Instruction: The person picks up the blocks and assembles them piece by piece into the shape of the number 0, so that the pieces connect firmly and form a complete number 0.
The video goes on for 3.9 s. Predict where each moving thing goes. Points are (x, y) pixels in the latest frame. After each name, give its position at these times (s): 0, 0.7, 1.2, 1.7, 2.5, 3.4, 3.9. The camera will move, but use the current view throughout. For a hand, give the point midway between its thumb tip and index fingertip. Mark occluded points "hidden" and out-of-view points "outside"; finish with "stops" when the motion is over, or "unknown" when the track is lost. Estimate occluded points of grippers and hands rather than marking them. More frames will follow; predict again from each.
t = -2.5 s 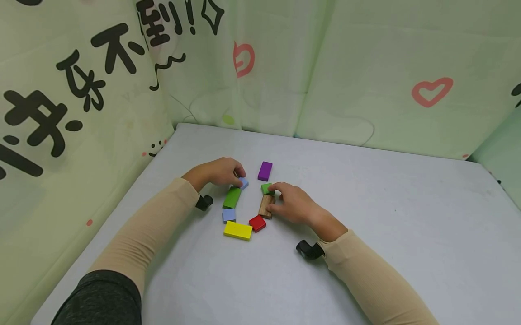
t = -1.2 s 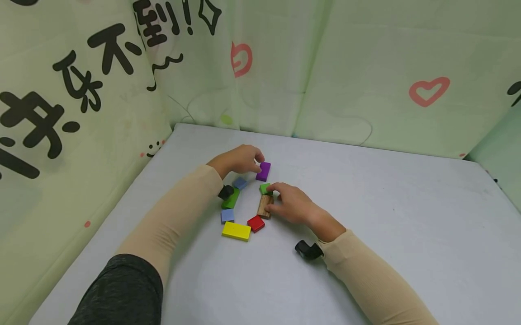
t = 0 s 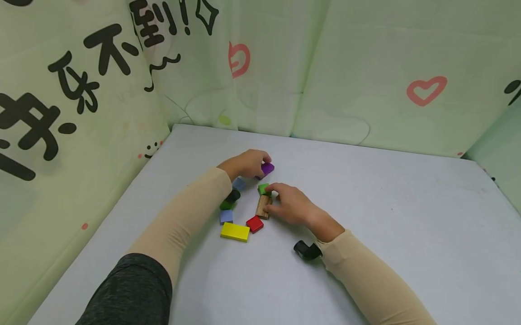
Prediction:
purple rectangular block: (265, 171) (260, 172) (258, 174) (256, 177) stops
left hand: (274, 169) (266, 170) (267, 172) (264, 175) (263, 178) (263, 179) (264, 174)

